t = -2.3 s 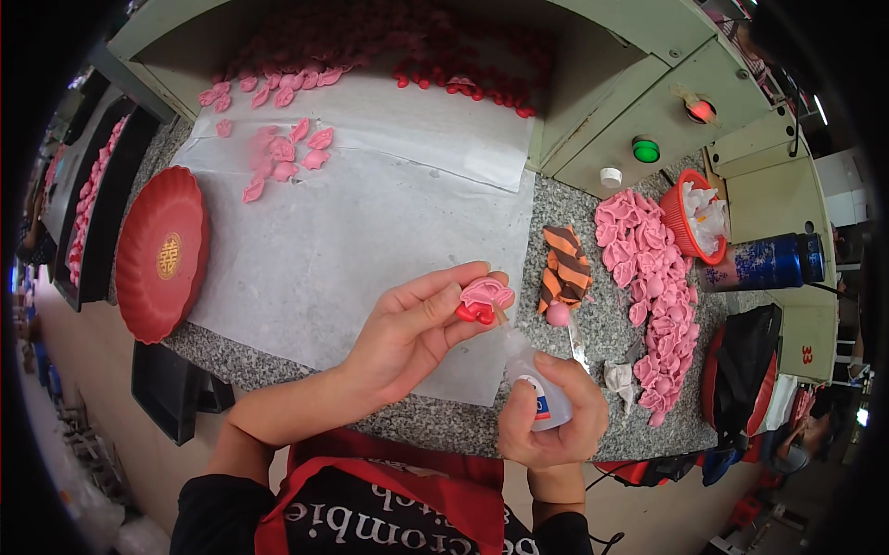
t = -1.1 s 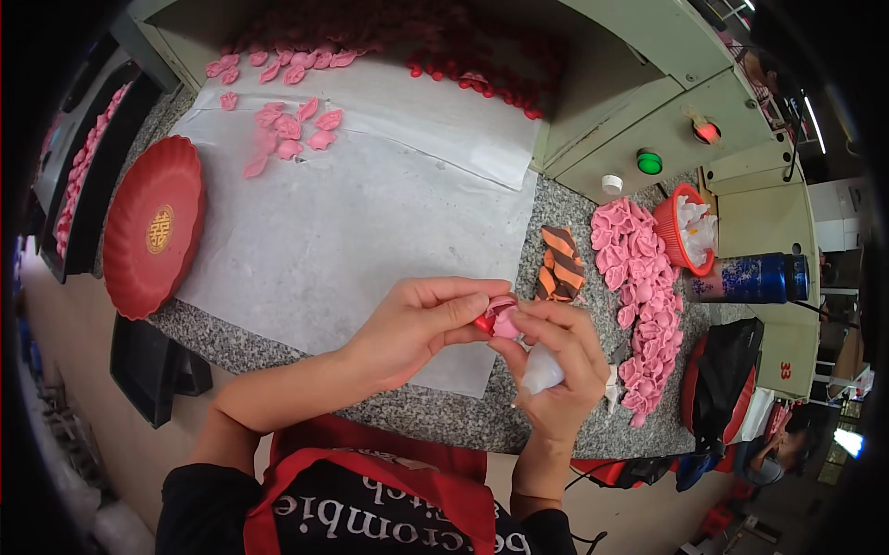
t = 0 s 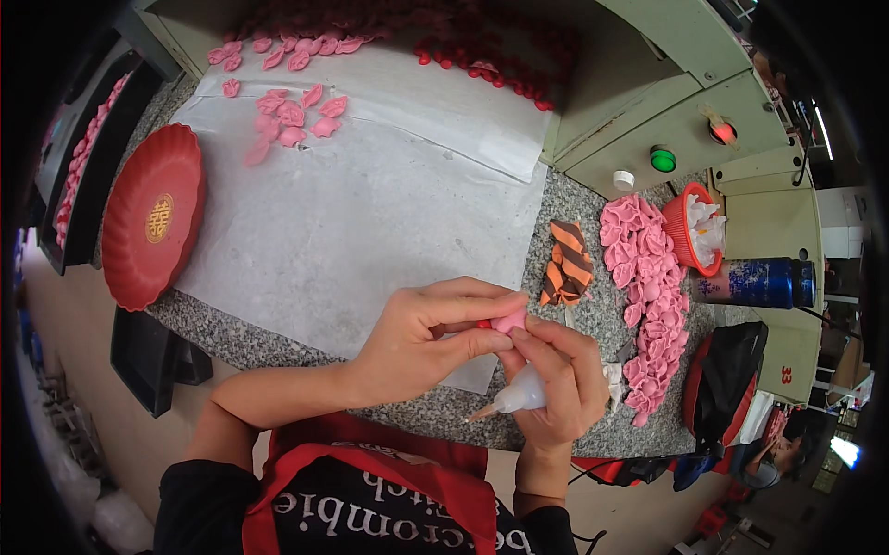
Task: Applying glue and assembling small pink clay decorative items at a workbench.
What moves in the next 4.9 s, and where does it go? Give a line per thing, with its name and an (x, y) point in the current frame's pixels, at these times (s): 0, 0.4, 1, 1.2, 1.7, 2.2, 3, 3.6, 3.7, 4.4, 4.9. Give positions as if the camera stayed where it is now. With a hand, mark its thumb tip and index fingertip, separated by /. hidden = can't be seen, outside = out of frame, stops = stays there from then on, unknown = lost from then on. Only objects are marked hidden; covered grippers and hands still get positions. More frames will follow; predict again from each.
clear glue bottle: (522, 393) (541, 396) (551, 381) (548, 389) (555, 383) (556, 385) (548, 357) (577, 356) (577, 356) (550, 347) (555, 340)
pink shell with red feet: (496, 325) (510, 331) (515, 333) (515, 337) (509, 337) (501, 322) (492, 336) (503, 365) (501, 371) (490, 370) (501, 356)
pink domed half shell: (510, 322) (513, 340) (517, 343) (517, 347) (517, 346) (508, 330) (489, 334) (502, 357) (501, 363) (491, 361) (498, 345)
left hand: (497, 343)/(521, 301) (490, 355)/(519, 321) (488, 345)/(512, 314) (491, 351)/(514, 320) (488, 352)/(515, 312) (479, 333)/(506, 296) (488, 358)/(497, 324) (490, 387)/(517, 346) (486, 394)/(516, 353) (479, 393)/(513, 351) (492, 361)/(524, 350)
right hand: (502, 349)/(526, 332) (498, 358)/(549, 345) (493, 365)/(545, 321) (491, 369)/(541, 331) (493, 363)/(555, 331) (497, 351)/(557, 314) (497, 350)/(529, 298) (531, 374)/(514, 313) (534, 373)/(514, 311) (507, 370)/(505, 332) (520, 356)/(506, 316)

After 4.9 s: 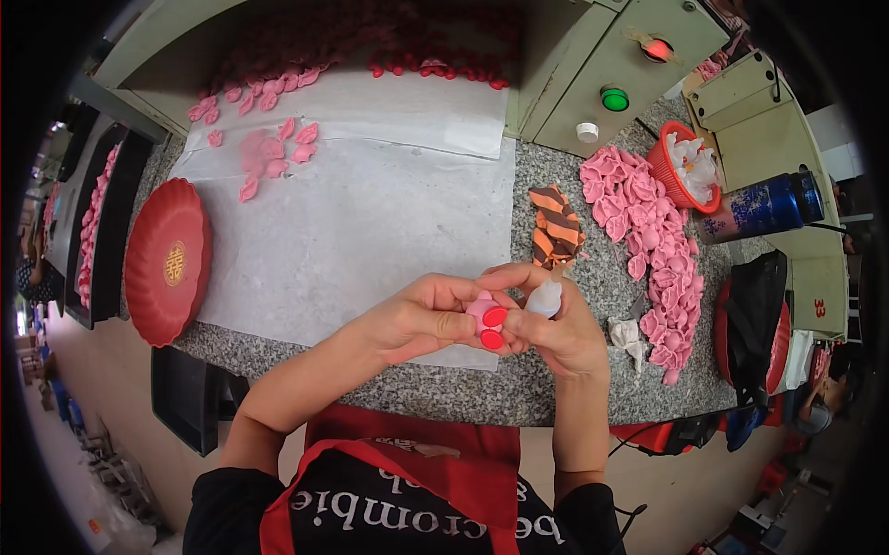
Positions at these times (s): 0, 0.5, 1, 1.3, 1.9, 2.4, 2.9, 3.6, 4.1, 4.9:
clear glue bottle: (543, 300) (539, 301) (546, 294) (528, 331) (521, 328) (520, 325) (530, 322) (535, 314) (532, 313) (553, 275)
pink shell with red feet: (489, 323) (492, 323) (491, 313) (458, 257) (459, 263) (464, 260) (477, 276) (488, 277) (486, 282) (487, 275)
pink domed half shell: (479, 311) (481, 312) (477, 305) (446, 261) (447, 267) (449, 262) (463, 270) (478, 278) (476, 283) (496, 270)
left hand: (474, 327)/(512, 314) (472, 325)/(506, 312) (475, 326)/(506, 309) (434, 264)/(471, 248) (434, 271)/(468, 253) (444, 270)/(473, 249) (467, 292)/(486, 245) (470, 292)/(489, 242) (469, 291)/(483, 270) (477, 299)/(478, 263)
right hand: (508, 320)/(492, 286) (500, 325)/(489, 286) (502, 312)/(501, 275) (487, 309)/(510, 285) (483, 295)/(503, 285) (485, 293)/(500, 284) (477, 299)/(494, 270) (488, 301)/(503, 259) (481, 303)/(495, 261) (520, 293)/(516, 248)

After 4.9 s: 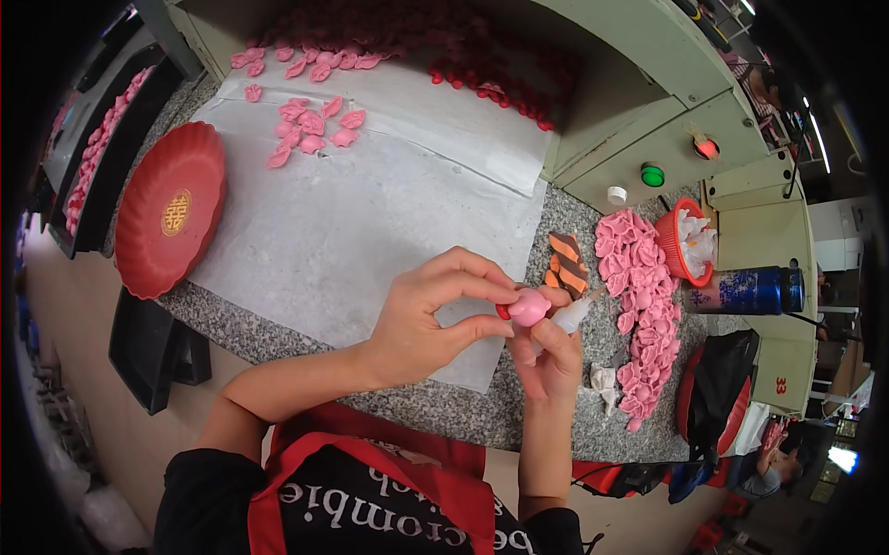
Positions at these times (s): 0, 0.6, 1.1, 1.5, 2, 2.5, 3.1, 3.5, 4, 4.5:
clear glue bottle: (567, 319) (556, 314) (554, 311) (542, 318) (505, 166) (516, 84) (546, 90) (478, 159) (499, 174) (570, 318)
pink shell with red feet: (520, 309) (517, 309) (510, 294) (226, 154) (146, 211) stops
pink domed half shell: (529, 307) (523, 307) (520, 294) (229, 151) (146, 210) stops
pink half shell: (353, 119) (353, 119) (353, 119) (353, 119) (340, 104) (392, 196) (393, 193) (368, 177) (387, 200) (514, 293)
left hand: (498, 327)/(510, 296) (494, 317)/(510, 305) (491, 301)/(503, 286) (240, 159)/(230, 142) (360, 126)/(360, 112) (373, 191)/(399, 173) (381, 183)/(400, 179) (355, 175)/(373, 162) (365, 200)/(398, 164) (503, 291)/(523, 266)
right hand: (535, 328)/(539, 288) (533, 325)/(536, 290) (523, 310)/(523, 280) (508, 306)/(509, 284) (478, 173)/(482, 168) (495, 86)/(523, 86) (528, 95)/(537, 80) (465, 166)/(470, 148) (462, 178)/(474, 170) (518, 317)/(542, 294)

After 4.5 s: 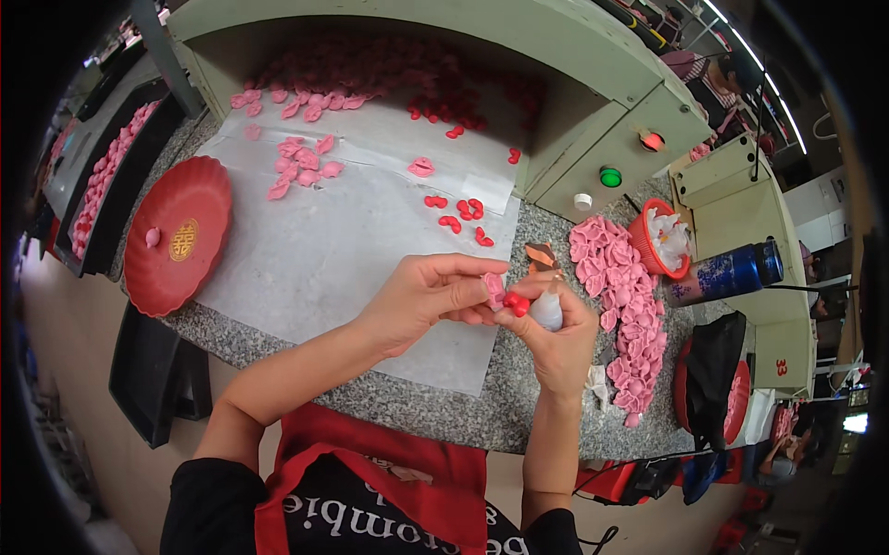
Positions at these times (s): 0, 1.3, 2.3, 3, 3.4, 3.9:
clear glue bottle: (547, 309) (507, 314) (505, 305) (565, 306) (550, 343) (530, 359)
pink half shell: (493, 290) (473, 294) (487, 286) (467, 268) (473, 268) (481, 276)
red feet piece: (517, 302) (487, 307) hidden (462, 289) (464, 285) (471, 295)
left hand: (483, 289)/(501, 268) (475, 304)/(479, 288) (476, 284)/(480, 274) (445, 253)/(471, 249) (447, 259)/(472, 255) (452, 275)/(476, 262)
right hand: (500, 314)/(519, 291) (463, 317)/(483, 306) (478, 306)/(496, 290) (542, 318)/(558, 284) (542, 351)/(560, 318) (507, 355)/(539, 328)

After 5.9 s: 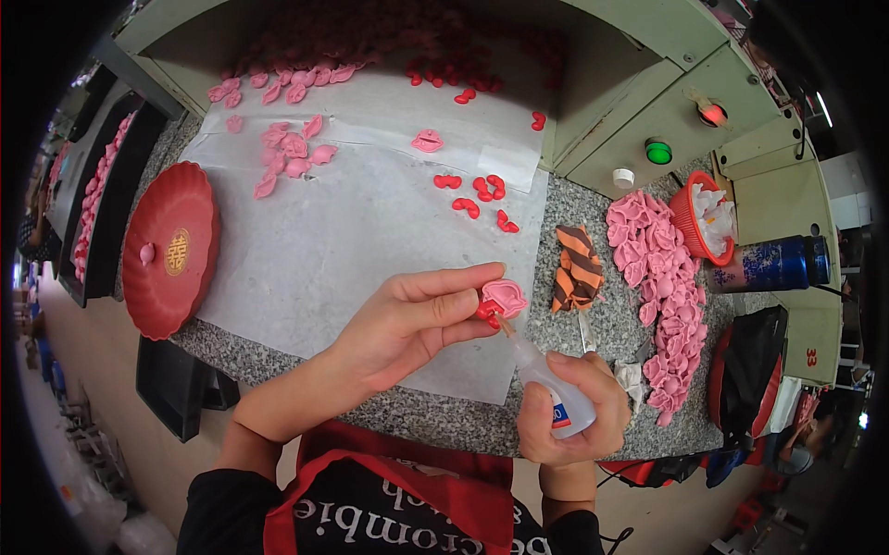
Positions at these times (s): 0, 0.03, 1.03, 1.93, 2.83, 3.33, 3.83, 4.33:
right hand: (537, 384)/(558, 356) (538, 384)/(558, 356) (535, 380)/(557, 355) (536, 381)/(557, 358) (535, 373)/(567, 353) (553, 371)/(570, 351) (536, 378)/(555, 359) (541, 371)/(571, 352)

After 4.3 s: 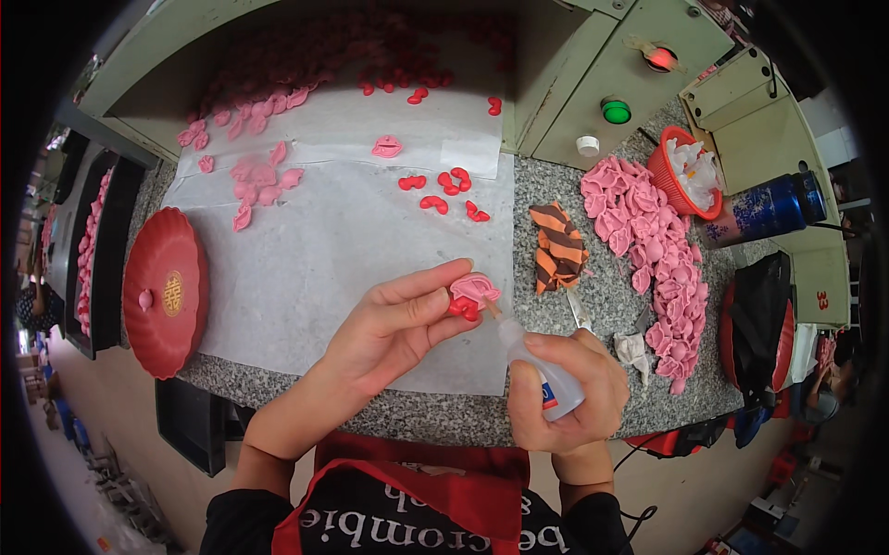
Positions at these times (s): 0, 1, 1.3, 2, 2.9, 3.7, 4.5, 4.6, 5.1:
clear glue bottle: (543, 376) (566, 353) (574, 314) (539, 261) (567, 380) (566, 383) (551, 371) (557, 373) (555, 364)
pink half shell: (474, 289) (480, 269) (430, 268) (435, 270) (460, 281) (460, 289) (427, 275) (431, 272) (430, 261)
red feet piece: (464, 308) (469, 289) (420, 284) (430, 291) (459, 306) (459, 314) (427, 296) (430, 293) (430, 281)
left hand: (440, 292)/(467, 261) (443, 275)/(467, 243) (393, 271)/(416, 236) (404, 284)/(431, 238) (432, 301)/(460, 243) (431, 308)/(457, 246) (401, 289)/(413, 233) (406, 289)/(419, 232) (405, 274)/(417, 221)
right hand: (520, 358)/(543, 333) (548, 337)/(561, 318) (545, 308)/(553, 286) (569, 255)/(541, 232) (534, 372)/(569, 348) (530, 367)/(570, 343) (522, 354)/(552, 333) (528, 355)/(560, 334) (526, 348)/(555, 323)

